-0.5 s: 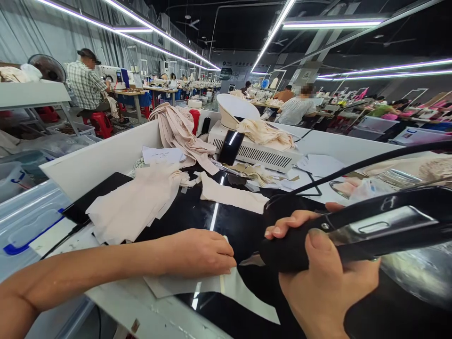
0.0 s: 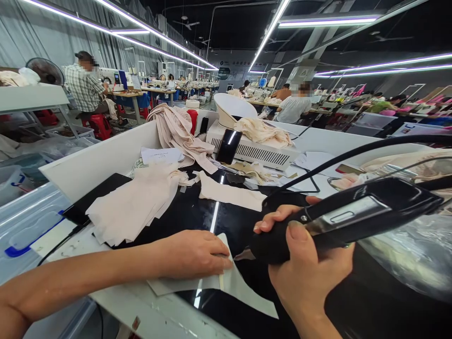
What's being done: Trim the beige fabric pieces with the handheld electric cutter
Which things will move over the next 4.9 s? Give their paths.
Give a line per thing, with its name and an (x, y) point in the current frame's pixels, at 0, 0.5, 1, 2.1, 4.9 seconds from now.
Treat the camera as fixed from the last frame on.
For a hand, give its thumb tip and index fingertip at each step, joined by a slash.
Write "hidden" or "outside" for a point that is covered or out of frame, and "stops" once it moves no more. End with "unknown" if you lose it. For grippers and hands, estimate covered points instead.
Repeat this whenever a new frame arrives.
black handheld electric cutter: (339, 218) (349, 233) (381, 255) (404, 280) (434, 243)
beige fabric piece with seam strip: (213, 279) (212, 280) (213, 275) (198, 256) (221, 237)
left hand: (226, 268)/(227, 266) (221, 270)/(223, 270) (222, 267)/(223, 266) (234, 305)/(231, 294) (233, 199)/(232, 200)
right hand: (279, 208)/(305, 203) (294, 219)/(320, 210) (317, 233)/(352, 223) (350, 257)/(374, 244) unknown

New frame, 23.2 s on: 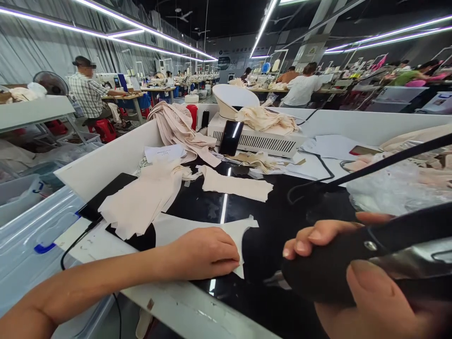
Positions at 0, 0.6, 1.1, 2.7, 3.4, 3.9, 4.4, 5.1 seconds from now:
left hand: (239, 265)/(232, 271) (239, 266)/(236, 272) (246, 266)/(236, 261) (231, 266)/(238, 273) (232, 265)/(239, 271) (231, 265)/(239, 273) (229, 260)/(234, 268) (231, 260)/(235, 268)

